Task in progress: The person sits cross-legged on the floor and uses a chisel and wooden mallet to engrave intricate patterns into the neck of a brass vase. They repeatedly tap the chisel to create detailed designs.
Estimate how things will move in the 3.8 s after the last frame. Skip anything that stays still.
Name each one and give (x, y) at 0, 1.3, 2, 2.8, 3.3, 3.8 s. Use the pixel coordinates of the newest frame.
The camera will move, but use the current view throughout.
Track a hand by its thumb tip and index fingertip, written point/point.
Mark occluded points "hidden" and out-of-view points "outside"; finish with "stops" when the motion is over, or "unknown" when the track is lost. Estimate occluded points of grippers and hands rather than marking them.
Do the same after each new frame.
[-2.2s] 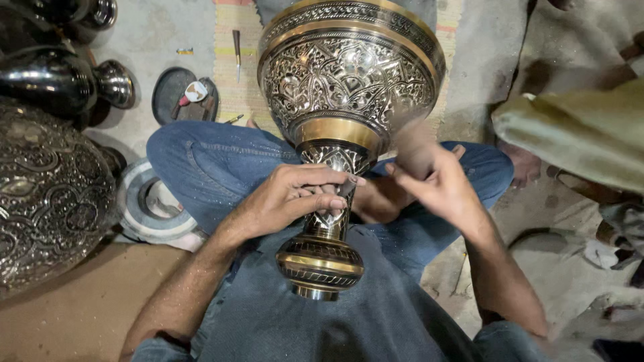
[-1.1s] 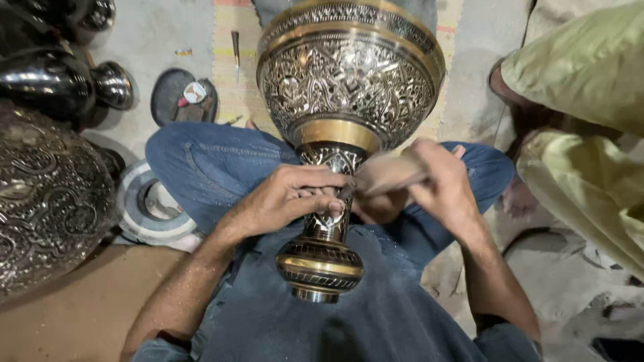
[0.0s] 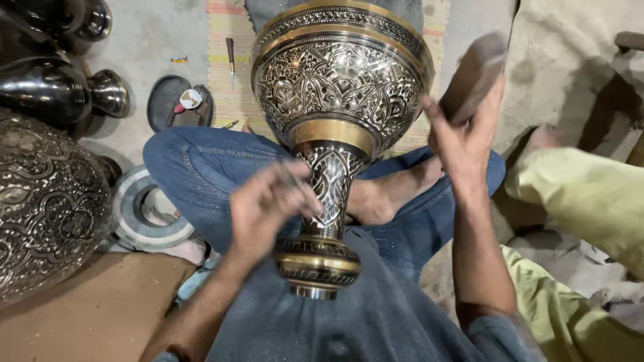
engraved brass vase: (336, 119) (349, 122) (350, 114) stops
wooden mallet stick: (473, 85) (463, 50) (400, 140) (414, 127) (422, 133) (411, 149)
small metal chisel: (294, 185) (364, 268) (341, 179) (353, 174) (356, 172) (357, 169)
left hand: (297, 195)/(305, 170) (365, 276)/(381, 272) (344, 192)/(345, 169) (352, 187)/(356, 168) stops
right hand: (427, 103)/(475, 71) (431, 54)/(443, 43) (406, 167)/(413, 125) (430, 152)/(422, 118) (431, 159)/(424, 129) (427, 157)/(418, 140)

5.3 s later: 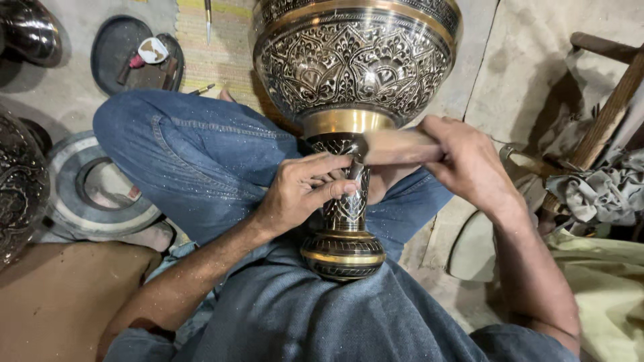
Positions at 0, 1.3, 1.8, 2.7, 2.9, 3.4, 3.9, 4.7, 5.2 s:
engraved brass vase: (352, 104) (352, 104) (359, 99) (324, 97) (323, 91) (342, 102) stops
wooden mallet stick: (408, 148) (402, 154) (372, 263) (451, 94) (436, 93) (456, 65) (453, 31) (380, 163) (422, 143)
small metal chisel: (355, 170) (353, 168) (286, 131) (314, 179) (300, 217) (236, 200) (258, 175) (330, 164) (324, 167)
left hand: (350, 186)/(353, 161) (351, 187)/(354, 162) (294, 139)/(290, 110) (321, 195)/(319, 165) (305, 225)/(301, 200) (224, 197)/(218, 170) (265, 178)/(261, 158) (337, 173)/(335, 149) (333, 174)/(328, 157)
right hand: (430, 163)/(429, 139) (423, 171)/(425, 150) (374, 283)/(365, 232) (435, 91)/(438, 79) (430, 81)/(425, 73) (422, 65)/(445, 47) (416, 39)/(446, 36) (383, 172)/(402, 146) (428, 149)/(427, 108)

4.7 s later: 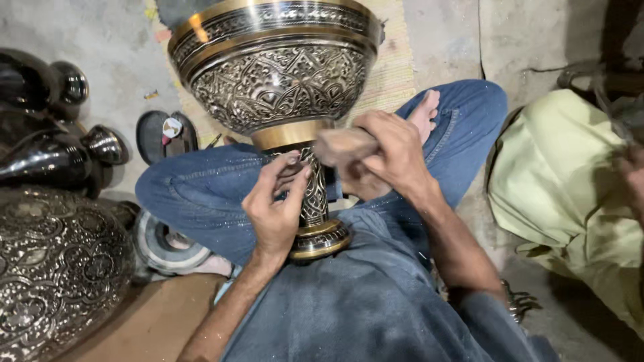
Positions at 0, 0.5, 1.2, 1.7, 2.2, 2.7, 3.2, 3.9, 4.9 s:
wooden mallet stick: (350, 145) (366, 112) (379, 129) (371, 134) (353, 125) (378, 134) (364, 141) (352, 125) (369, 143)
small metal chisel: (294, 167) (295, 170) (289, 185) (286, 187) (293, 169) (290, 180) (288, 184) (298, 170) (292, 183)
right hand: (360, 151)/(360, 121) (380, 113)/(350, 79) (385, 133)/(380, 109) (384, 137)/(379, 114) (386, 145)/(383, 118) (386, 144)/(381, 114) (385, 140)/(383, 120) (388, 144)/(380, 121) (386, 145)/(382, 122)

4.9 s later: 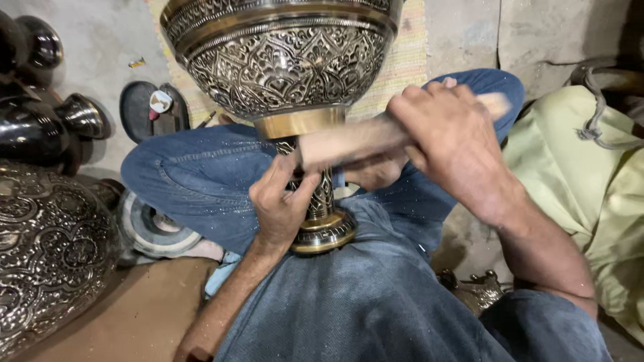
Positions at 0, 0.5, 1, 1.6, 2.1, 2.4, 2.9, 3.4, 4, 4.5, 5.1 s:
wooden mallet stick: (387, 133) (377, 111) (390, 133) (379, 116) (388, 141) (381, 131) (396, 103) (387, 120) (391, 146) (388, 147) (388, 105)
small metal chisel: (299, 171) (312, 156) (305, 166) (318, 154) (312, 167) (322, 155) (322, 152) (323, 153) (317, 165) (317, 166) (300, 162)
left hand: (317, 168)/(305, 145) (322, 168)/(310, 145) (324, 166)/(310, 146) (325, 169)/(315, 146) (326, 169)/(317, 147) (326, 167)/(316, 143) (325, 168)/(319, 143) (327, 169)/(320, 141) (326, 169)/(320, 140) (328, 168)/(321, 143) (307, 170)/(300, 145)
right hand: (406, 136)/(406, 111) (405, 149)/(405, 114) (405, 145)/(410, 112) (409, 145)/(410, 121) (406, 152)/(410, 123) (403, 150)/(414, 120) (407, 155)/(407, 124) (398, 152)/(402, 127) (411, 143)/(407, 117) (410, 150)/(411, 124) (404, 146)/(414, 114)

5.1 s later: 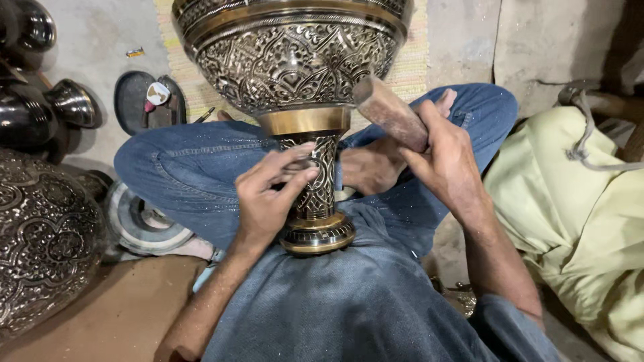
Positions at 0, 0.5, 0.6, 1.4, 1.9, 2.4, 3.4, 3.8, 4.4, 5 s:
wooden mallet stick: (392, 114) (361, 131) (362, 134) (341, 119) (343, 123) (366, 110) (353, 114) (351, 135) (367, 127) (380, 123)
small metal chisel: (305, 164) (296, 183) (289, 188) (294, 176) (295, 175) (295, 175) (297, 170) (301, 171) (313, 162) (310, 163)
left hand: (311, 172)/(306, 147) (308, 189)/(297, 174) (305, 188)/(292, 169) (306, 185)/(295, 167) (307, 186)/(297, 165) (306, 183)/(293, 161) (307, 184)/(296, 159) (307, 182)/(299, 159) (314, 176)/(310, 149) (313, 175)/(308, 154)
right hand: (406, 155)/(417, 125) (374, 142)/(361, 109) (375, 143)/(360, 109) (379, 134)/(373, 117) (375, 136)/(374, 113) (381, 124)/(389, 102) (378, 146)/(379, 120) (381, 149)/(385, 123) (392, 146)/(381, 109) (394, 134)/(385, 104)

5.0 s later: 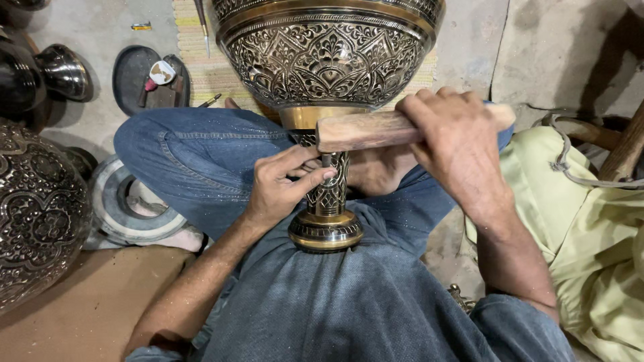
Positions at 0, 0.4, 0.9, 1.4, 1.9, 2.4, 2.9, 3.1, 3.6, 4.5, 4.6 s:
wooden mallet stick: (401, 128) (412, 107) (409, 98) (387, 124) (394, 146) (390, 142) (387, 131) (449, 86) (451, 93) (392, 139) (396, 119)
small metal chisel: (326, 161) (326, 160) (326, 160) (326, 159) (323, 166) (322, 156) (328, 160) (329, 159) (331, 158) (325, 155) (301, 142)
left hand: (329, 172)/(325, 152) (328, 172)/(328, 147) (328, 175)/(329, 149) (326, 175)/(329, 149) (328, 175)/(327, 147) (322, 165)/(322, 141) (330, 174)/(332, 147) (329, 174)/(332, 148) (330, 174)/(333, 147) (326, 167)/(328, 143) (307, 151)/(305, 124)
right hand: (411, 140)/(409, 111) (401, 143)/(407, 117) (402, 150)/(405, 120) (404, 153)/(406, 124) (409, 157)/(411, 128) (410, 154)/(414, 128) (405, 147)/(412, 127) (404, 139)/(414, 127) (408, 142)/(418, 125) (414, 148)/(414, 123) (415, 145)/(422, 119)

